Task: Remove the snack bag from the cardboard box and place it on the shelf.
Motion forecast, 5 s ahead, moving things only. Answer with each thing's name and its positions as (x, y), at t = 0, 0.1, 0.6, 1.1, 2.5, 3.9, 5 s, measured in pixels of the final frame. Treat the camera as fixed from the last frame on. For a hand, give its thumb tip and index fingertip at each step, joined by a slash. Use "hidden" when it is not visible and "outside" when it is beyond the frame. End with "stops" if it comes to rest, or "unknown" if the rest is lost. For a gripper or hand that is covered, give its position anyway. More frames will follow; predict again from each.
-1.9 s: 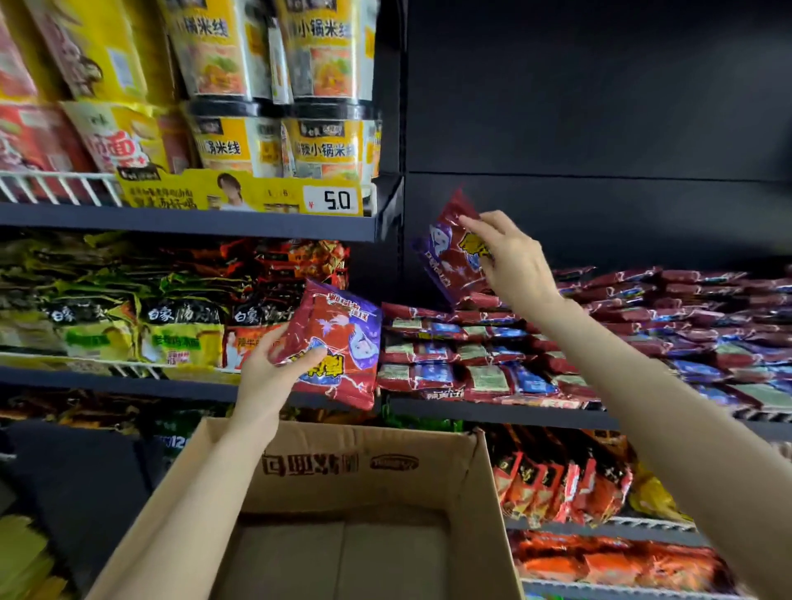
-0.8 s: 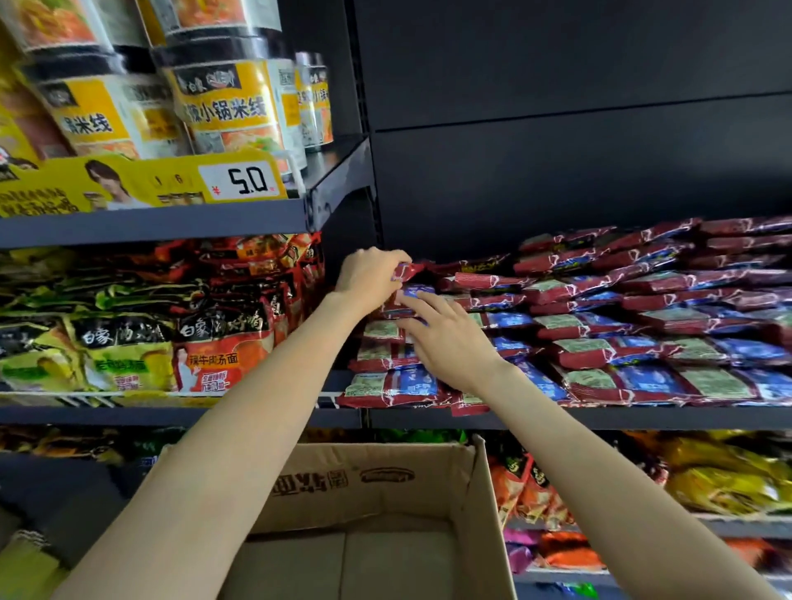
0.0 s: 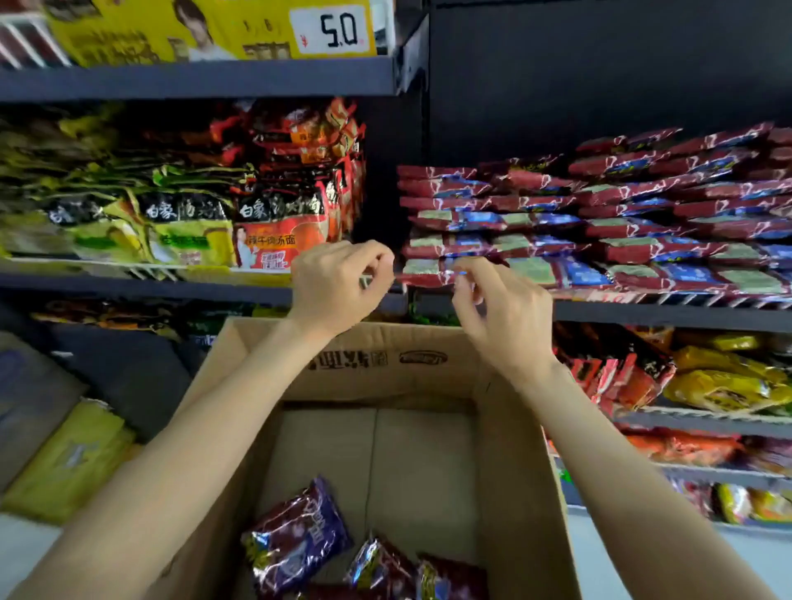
maroon and purple snack bag: (295, 538) (295, 538) (295, 545) (304, 521) (304, 421) (474, 144) (453, 155)
maroon and purple snack bag: (381, 569) (381, 569) (381, 569) (373, 578) (400, 472) (616, 61) (462, 140)
left hand: (387, 245)/(389, 257) (350, 305)/(354, 311) (306, 512)/(299, 487) (318, 519)/(328, 470) (296, 402)/(287, 385) (450, 147)/(451, 136) (445, 153)/(449, 147)
right hand: (464, 268)/(457, 267) (420, 325)/(416, 321) (389, 547)/(388, 532) (391, 542)/(389, 529) (448, 427)/(440, 428) (671, 47)/(653, 55) (477, 140)/(466, 127)

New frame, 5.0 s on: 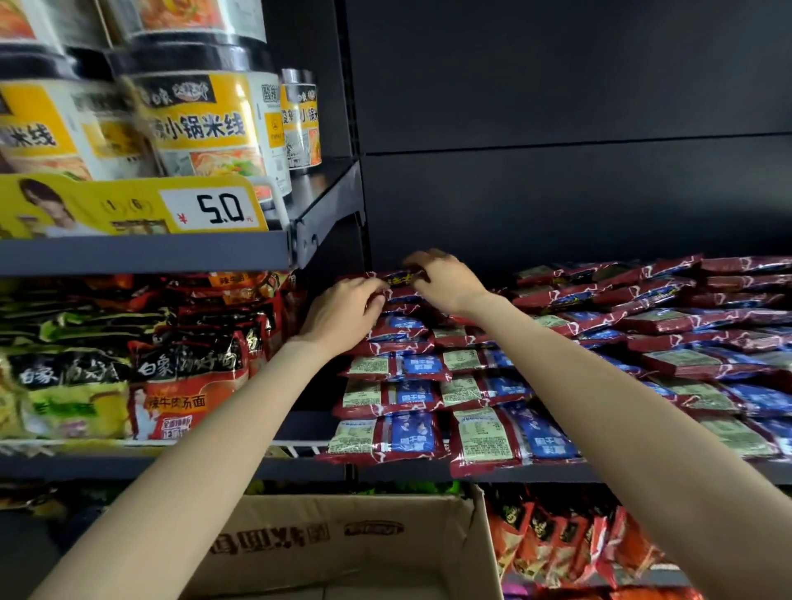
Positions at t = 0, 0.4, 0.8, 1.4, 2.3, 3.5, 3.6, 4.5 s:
left hand: (381, 292)/(386, 283) (372, 406)/(363, 412) outside outside outside outside outside (513, 435)/(637, 317)
right hand: (416, 276)/(404, 261) (455, 402)/(451, 395) outside outside outside outside outside outside

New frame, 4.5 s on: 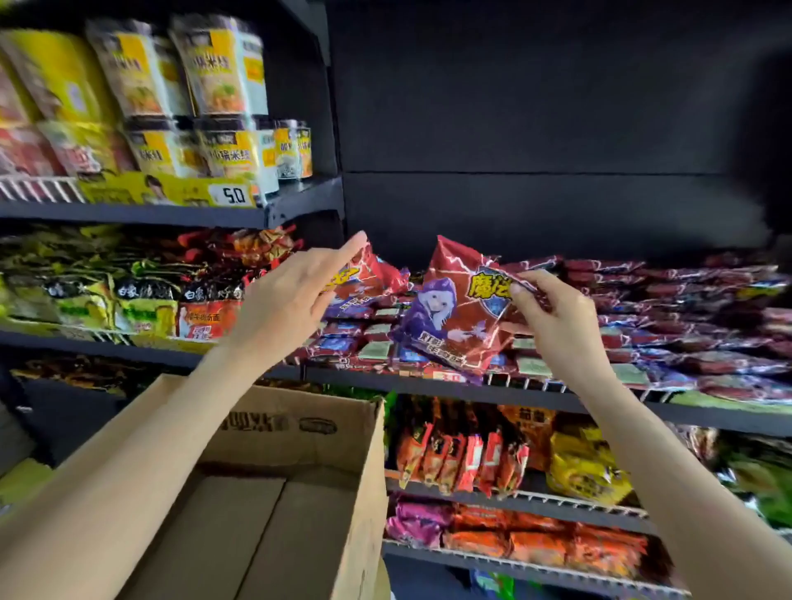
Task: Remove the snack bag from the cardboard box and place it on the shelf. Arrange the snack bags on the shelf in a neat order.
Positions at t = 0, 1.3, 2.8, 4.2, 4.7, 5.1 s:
maroon and purple snack bag: (361, 282) (412, 245) hidden hidden hidden hidden
maroon and purple snack bag: (464, 306) (405, 230) hidden hidden hidden hidden
maroon and purple snack bag: hidden hidden (718, 272) (720, 270) (686, 265) (687, 272)
left hand: (329, 294)/(350, 236) (414, 254)/(418, 250) (696, 278)/(693, 262) (686, 309)/(686, 283) (664, 307)/(679, 277) (671, 316)/(689, 288)
right hand: (514, 282)/(505, 285) (424, 235)/(420, 232) (769, 281)/(760, 267) (706, 311)/(686, 283) (740, 316)/(717, 284) (755, 315)/(724, 288)

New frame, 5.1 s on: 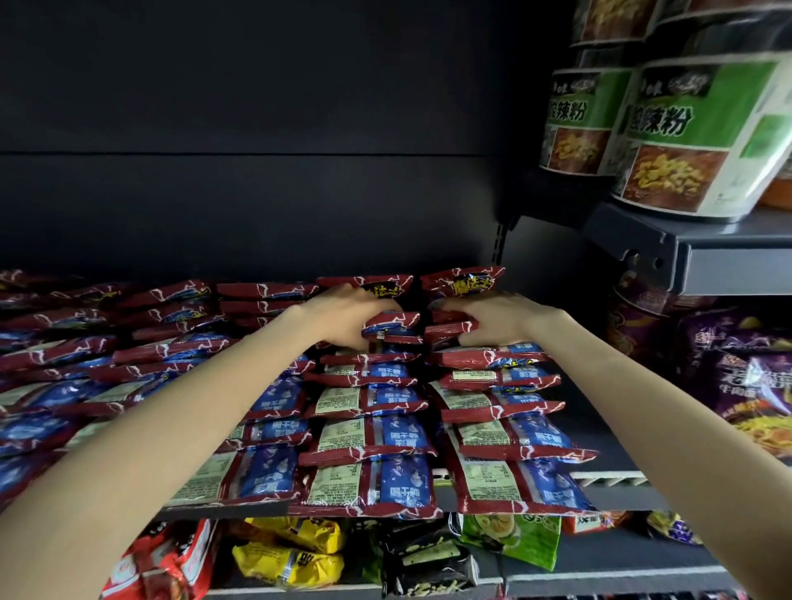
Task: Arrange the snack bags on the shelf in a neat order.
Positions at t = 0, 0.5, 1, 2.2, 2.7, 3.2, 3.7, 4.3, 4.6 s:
maroon and purple snack bag: (462, 282) (462, 297) (454, 283) (446, 285) (450, 287) (448, 285) (461, 281) stops
maroon and purple snack bag: (366, 287) (366, 287) (394, 283) (390, 282) (393, 285) (391, 283) stops
maroon and purple snack bag: (266, 291) (266, 291) (266, 291) (266, 291) (266, 291) (266, 291) (266, 291) (270, 261) (275, 266)
left hand: (372, 342)/(400, 302) (398, 310)/(399, 299) (395, 264)/(394, 249) (369, 283)/(403, 255) (361, 276)/(413, 250) (395, 268)/(406, 251) (268, 321)/(272, 300) (276, 323)/(314, 286) (272, 326)/(313, 305)
right hand: (457, 336)/(435, 299) (452, 287)/(453, 278) (462, 248)/(459, 254) (462, 284)/(424, 256) (473, 275)/(430, 257) (453, 271)/(435, 251) (314, 290)/(305, 263) (307, 254)/(299, 232) (315, 246)/(301, 232)

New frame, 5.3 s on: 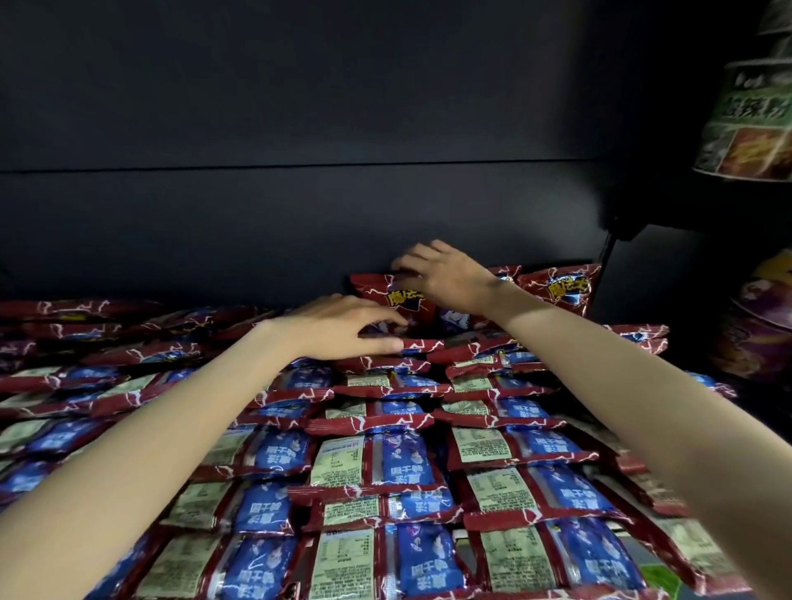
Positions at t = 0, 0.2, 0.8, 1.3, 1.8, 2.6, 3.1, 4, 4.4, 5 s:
maroon and purple snack bag: (277, 321) (281, 321) (293, 319) (297, 286) (310, 306) (299, 305) (291, 305) stops
maroon and purple snack bag: (192, 320) (192, 320) (192, 320) (192, 320) (192, 320) (192, 320) (221, 290) (218, 299) stops
maroon and purple snack bag: hidden hidden (292, 339) (295, 349) (286, 359) (272, 348) stops
maroon and purple snack bag: hidden hidden hidden (120, 356) (120, 356) (161, 350) (184, 347) (169, 355) (172, 350) (177, 369)
left hand: (403, 343)/(411, 319) (388, 312)/(396, 291) (272, 334)/(266, 324) (289, 367)/(320, 317) (267, 374)/(316, 340) (234, 350)/(252, 325) (198, 369)/(220, 319) (185, 373)/(218, 337) (214, 322)/(222, 330) (214, 341)/(232, 335)
right hand: (431, 289)/(402, 286) (424, 302)/(390, 281) (291, 339)/(277, 306) (328, 253)/(338, 251) (351, 275)/(299, 271) (244, 310)/(218, 287) (248, 265)/(229, 242) (242, 276)/(210, 272) (243, 294)/(204, 274) (248, 297)/(208, 276)

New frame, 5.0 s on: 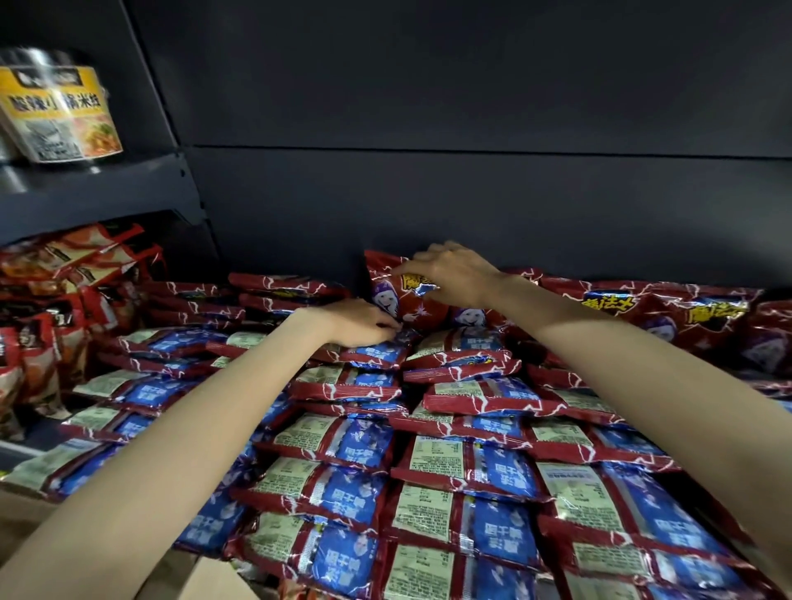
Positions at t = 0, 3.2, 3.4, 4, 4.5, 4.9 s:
maroon and purple snack bag: (196, 307) (196, 307) (196, 307) (219, 316) (235, 321) (232, 319)
maroon and purple snack bag: (182, 291) (182, 291) (182, 291) (201, 286) (232, 265) (255, 267)
maroon and purple snack bag: (287, 286) hidden (314, 287) (301, 289) (289, 291) (289, 291)
maroon and purple snack bag: (406, 289) (316, 286) (316, 286) (316, 286) (316, 286) hidden
maroon and purple snack bag: (365, 351) (370, 334) (370, 334) hidden hidden hidden
left hand: (398, 328)/(405, 323) (275, 334)/(302, 298) (277, 336)/(303, 293) (166, 319)/(176, 295) (196, 317)/(215, 302) (196, 320)/(217, 289)

